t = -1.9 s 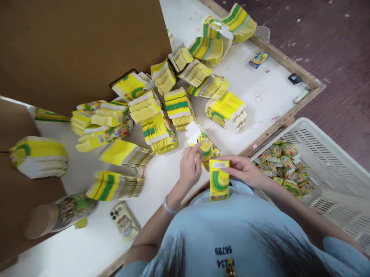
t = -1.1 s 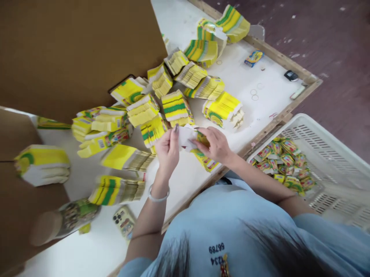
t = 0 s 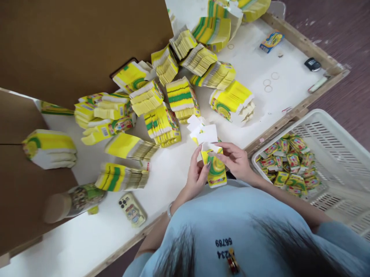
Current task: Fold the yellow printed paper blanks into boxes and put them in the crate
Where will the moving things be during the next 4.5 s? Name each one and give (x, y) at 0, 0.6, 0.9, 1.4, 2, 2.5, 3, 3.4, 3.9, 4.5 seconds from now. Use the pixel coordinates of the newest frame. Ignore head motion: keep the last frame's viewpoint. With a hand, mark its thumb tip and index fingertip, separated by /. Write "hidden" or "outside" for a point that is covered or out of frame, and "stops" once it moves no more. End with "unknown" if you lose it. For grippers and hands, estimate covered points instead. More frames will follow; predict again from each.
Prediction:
yellow printed paper box: (214, 164) (218, 175) (217, 175) (218, 179) hidden hidden hidden hidden hidden hidden
yellow printed paper box: hidden (205, 138) (205, 138) (205, 138) (203, 136) (199, 133) (212, 139) (210, 156) (216, 177) (213, 178)
left hand: (208, 165)/(201, 147) (211, 165)/(217, 158) (212, 163)/(211, 158) (208, 166)/(208, 150) (194, 118)/(188, 120) (184, 119)/(190, 126) (211, 148)/(213, 133) (203, 154)/(194, 136) (203, 165)/(205, 147) (202, 164)/(205, 148)
right hand: (217, 155)/(215, 150) (219, 174)/(213, 154) (218, 175)/(210, 156) (219, 170)/(209, 164) (270, 139)/(272, 126) (199, 134)/(199, 122) (217, 130)/(208, 129) (216, 152)/(216, 137) (221, 169)/(214, 161) (219, 171)/(207, 159)

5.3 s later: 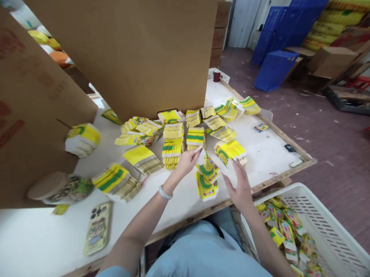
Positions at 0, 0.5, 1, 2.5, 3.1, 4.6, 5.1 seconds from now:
yellow printed paper box: (206, 164) (210, 182) (222, 187) (209, 204) (212, 199) hidden hidden
yellow printed paper box: hidden hidden hidden hidden hidden (223, 175) (215, 191)
left hand: (202, 152)/(201, 158) (207, 173)/(209, 180) (218, 212)/(217, 180) (213, 208)/(207, 177) (217, 207)/(211, 179) (221, 199)/(214, 162) (210, 193)/(216, 187)
right hand: (224, 176)/(231, 161) (209, 187)/(211, 177) (221, 191)/(214, 179) (214, 208)/(214, 192) (216, 194)/(212, 179) unknown

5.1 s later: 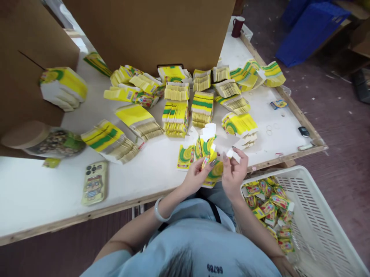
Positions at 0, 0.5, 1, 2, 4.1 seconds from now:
yellow printed paper box: (219, 162) (209, 202) (209, 208) (264, 202) hidden
yellow printed paper box: hidden (210, 146) (210, 146) (211, 142) (222, 191)
left hand: (214, 163)/(219, 158) (208, 199)/(206, 176) (204, 192)/(213, 180) (213, 138)/(209, 125) (217, 190)/(215, 167)
right hand: (224, 158)/(229, 153) (215, 189)/(213, 179) (216, 208)/(216, 194) (263, 196)/(257, 189) (227, 187)/(229, 182)

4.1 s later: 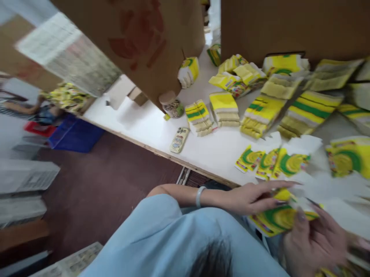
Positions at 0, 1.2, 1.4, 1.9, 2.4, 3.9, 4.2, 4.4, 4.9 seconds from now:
yellow printed paper box: (283, 213) (259, 217) outside hidden hidden hidden hidden hidden hidden
yellow printed paper box: hidden (305, 190) (305, 190) (300, 203) (300, 202) (262, 213) (264, 222) (263, 222) (262, 219)
left hand: (281, 207)/(290, 183) (275, 202)/(282, 187) (285, 177)/(278, 160) (304, 196)/(317, 170) (288, 220)/(310, 189) (266, 205)/(274, 193) (268, 210)/(282, 197) (269, 208)/(285, 201) (269, 205)/(286, 200)
right hand: (297, 215)/(301, 212) (282, 219)/(278, 203) outside (292, 202)/(309, 194) (308, 202)/(308, 193) (284, 210)/(281, 205) unknown

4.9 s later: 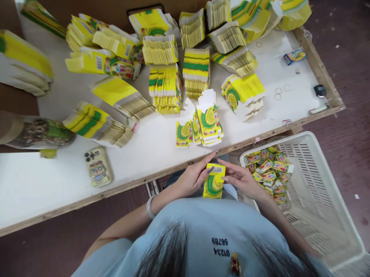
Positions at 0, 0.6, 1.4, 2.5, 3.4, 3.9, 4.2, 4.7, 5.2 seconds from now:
yellow printed paper box: (197, 128) (185, 120) (199, 146) (209, 169) (209, 179) (270, 163) hidden hidden hidden
yellow printed paper box: hidden (211, 118) (211, 118) (211, 118) (211, 118) (209, 117) (199, 122) (234, 137) (219, 151)
left hand: (210, 171)/(218, 156) (189, 119)/(186, 119) (194, 144)/(210, 130) (206, 167)/(200, 143) (204, 168)/(207, 152) (207, 120)/(192, 115) (195, 123)/(190, 130) (218, 160)/(216, 149) (214, 158)/(218, 150)
right hand: (220, 179)/(214, 165) (264, 152)/(270, 141) (204, 157)/(198, 135) unknown

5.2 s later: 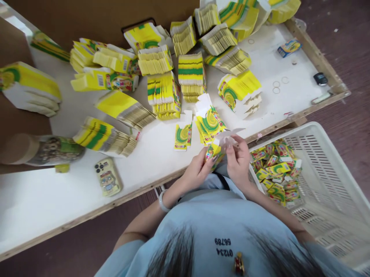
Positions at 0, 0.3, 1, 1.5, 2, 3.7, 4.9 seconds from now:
yellow printed paper box: (219, 152) (217, 171) (215, 180) (219, 177) (270, 162) hidden hidden
yellow printed paper box: (211, 119) (211, 119) (211, 119) (211, 119) (211, 118) (215, 170) (220, 178)
left hand: (216, 159)/(220, 150) (212, 172)/(208, 149) (204, 172)/(210, 158) (212, 168)/(212, 154) (207, 124)/(195, 126) (210, 169)/(208, 152) (214, 169)/(211, 152)
right hand: (227, 145)/(227, 136) (222, 162)/(230, 150) (219, 178)/(217, 162) (219, 177)/(217, 160) (274, 156)/(274, 151) unknown

